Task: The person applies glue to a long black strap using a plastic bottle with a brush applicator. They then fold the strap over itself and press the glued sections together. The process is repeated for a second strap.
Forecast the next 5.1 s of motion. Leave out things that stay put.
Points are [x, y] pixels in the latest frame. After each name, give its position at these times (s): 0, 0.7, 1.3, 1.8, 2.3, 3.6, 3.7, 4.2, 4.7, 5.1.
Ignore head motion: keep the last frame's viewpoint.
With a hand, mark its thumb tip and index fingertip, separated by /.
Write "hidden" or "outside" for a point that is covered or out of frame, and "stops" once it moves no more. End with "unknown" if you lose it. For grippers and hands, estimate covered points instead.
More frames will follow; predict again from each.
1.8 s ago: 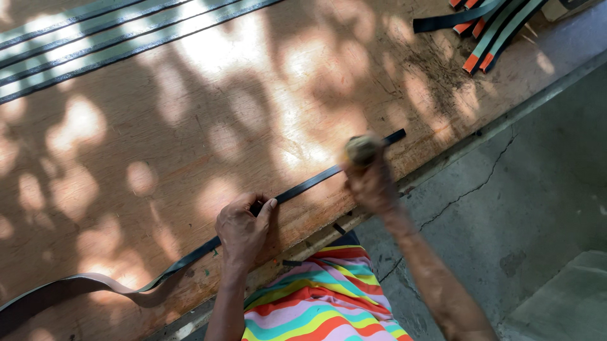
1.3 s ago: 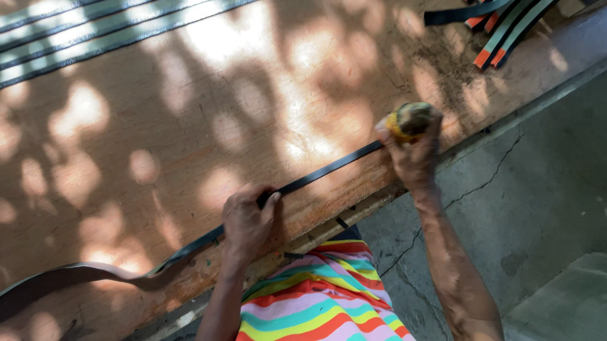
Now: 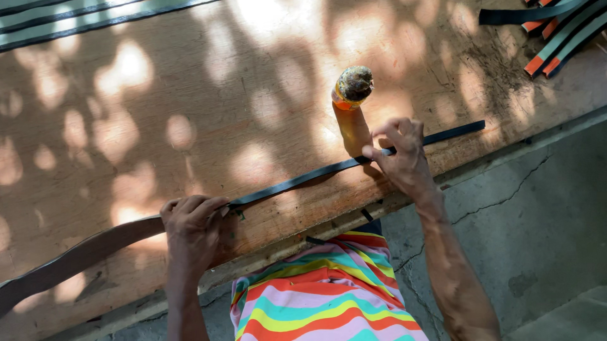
long black strap: [235, 203] [245, 198] [241, 192] [239, 193] [235, 194] [218, 203] [218, 201] [196, 208] stops
left hand: [225, 212]/[227, 203] [309, 196]/[317, 188] [294, 199]/[312, 188] [290, 202]/[308, 189] [290, 202]/[306, 189] [276, 205]/[291, 194] [277, 204]/[292, 193] [261, 207]/[270, 196] stops
right hand: [365, 148]/[377, 132] [340, 180]/[341, 174] [335, 180]/[337, 175] [332, 182]/[333, 177] [334, 203]/[322, 189] [328, 208]/[307, 191] [322, 207]/[303, 193] [323, 204]/[304, 197] [320, 206]/[301, 195] [310, 216]/[285, 198]

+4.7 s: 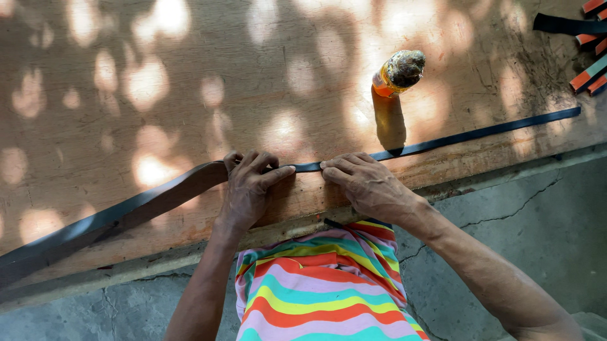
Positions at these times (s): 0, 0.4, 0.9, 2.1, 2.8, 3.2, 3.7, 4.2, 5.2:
long black strap: [216, 171] [219, 170] [287, 170] [277, 171] [264, 174] [254, 174] [250, 177] [241, 176] [323, 165]
left hand: [274, 177]/[293, 171] [279, 179]/[295, 171] [263, 183]/[276, 171] [258, 186]/[265, 175] [251, 189]/[257, 174] [238, 185]/[243, 176] [237, 186]/[243, 178] [223, 186]/[229, 180] [306, 179]/[314, 169]
right hand: [344, 187]/[326, 172] [332, 195]/[310, 173] [330, 192]/[311, 177] [324, 196]/[300, 179] [296, 197]/[279, 180] [298, 195]/[283, 184] [281, 198]/[260, 174] [279, 197]/[266, 185] [351, 175]/[333, 159]

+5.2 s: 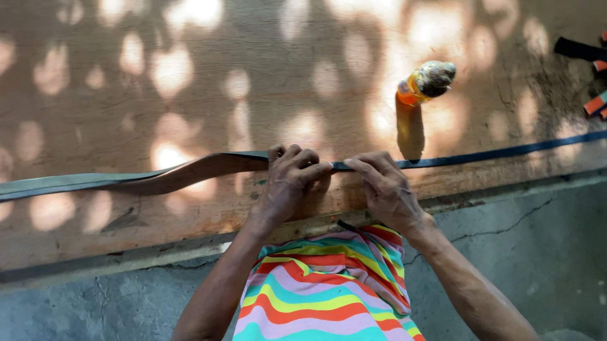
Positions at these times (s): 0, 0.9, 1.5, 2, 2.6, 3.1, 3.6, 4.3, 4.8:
long black strap: [339, 167] [333, 165] [324, 164] [322, 164] [306, 164] [305, 165] [301, 167] [288, 166] [281, 167]
left hand: [321, 178]/[330, 169] [314, 176]/[327, 170] [303, 174]/[313, 163] [294, 175]/[308, 166] [287, 180]/[297, 164] [286, 178]/[290, 167] [285, 178]/[290, 168] [262, 176]/[269, 168] [263, 180]/[268, 168]
right hand: [366, 179]/[350, 162] [358, 180]/[343, 163] [350, 181]/[338, 170] [351, 184]/[335, 170] [340, 192]/[324, 177] [337, 189]/[321, 171] [342, 192]/[316, 166] [321, 192]/[305, 174] [326, 196]/[294, 167]

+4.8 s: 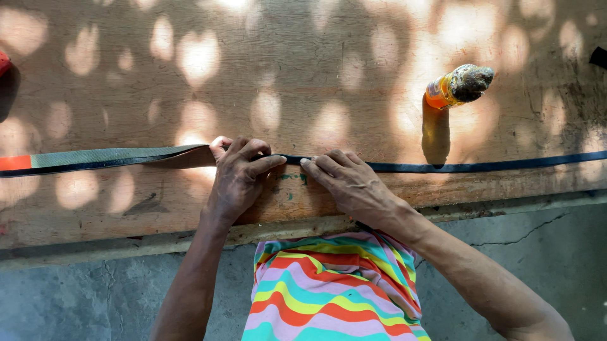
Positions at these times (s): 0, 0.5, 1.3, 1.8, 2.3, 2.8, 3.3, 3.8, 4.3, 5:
long black strap: [295, 160] [287, 158] [353, 165] [455, 165] stops
left hand: [276, 172]/[282, 161] [269, 167]/[275, 161] [273, 169]/[273, 162] [347, 170]/[350, 161] [336, 167]/[346, 163] [336, 168]/[345, 164] [338, 168]/[344, 163] [322, 168]/[331, 160] [312, 167]/[327, 161] [313, 168]/[327, 158]
right hand: [337, 193]/[308, 162] [320, 188]/[304, 174] [298, 178]/[278, 156] [388, 171]/[376, 159] [387, 177]/[378, 161] [384, 180]/[376, 161] [371, 188]/[359, 164] [368, 186]/[355, 168] [373, 184]/[357, 167] [357, 188]/[344, 163]

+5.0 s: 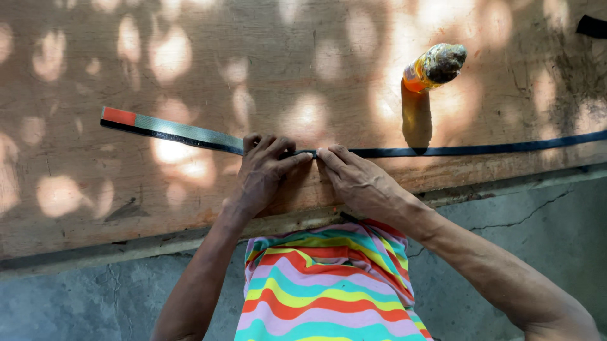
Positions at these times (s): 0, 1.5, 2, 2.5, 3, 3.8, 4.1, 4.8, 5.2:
long black strap: [440, 152] [439, 156] [437, 159] [440, 161] [441, 161] [440, 160] [441, 163] [458, 159] [475, 153]
left hand: [294, 167]/[307, 157] [264, 176]/[272, 160] [258, 175]/[268, 163] [263, 178]/[275, 165] [250, 177]/[261, 168] [238, 174]/[242, 169] [237, 174]/[241, 170] [285, 175]/[289, 161] [319, 172]/[326, 163]
right hand: [340, 185]/[325, 160] [330, 189]/[311, 168] [334, 191]/[310, 169] [321, 194]/[294, 168] [310, 191]/[295, 177] [294, 193]/[281, 178] [295, 189]/[273, 170] [331, 172]/[310, 156] [362, 173]/[345, 157]

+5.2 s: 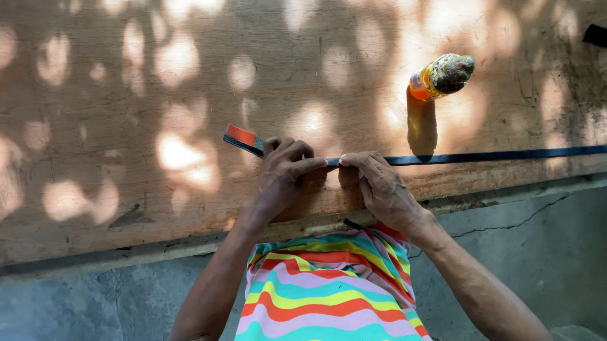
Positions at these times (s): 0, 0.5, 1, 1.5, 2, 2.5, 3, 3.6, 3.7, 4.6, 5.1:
left hand: [318, 174]/[325, 164] [310, 172]/[322, 166] [308, 172]/[322, 166] [286, 180]/[301, 163] [284, 177]/[301, 165] [273, 173]/[285, 162] [275, 177]/[284, 164] [264, 173]/[270, 162] [263, 173]/[268, 163] [250, 175]/[256, 165] [248, 174]/[256, 167]
right hand: [360, 174]/[344, 158] [363, 174]/[346, 158] [353, 184]/[332, 164] [348, 182]/[334, 177] [345, 185]/[324, 166] [336, 192]/[316, 172] [335, 188]/[312, 167] [315, 188]/[304, 174] [316, 187]/[304, 174] [302, 188]/[288, 170] [301, 188]/[279, 166]

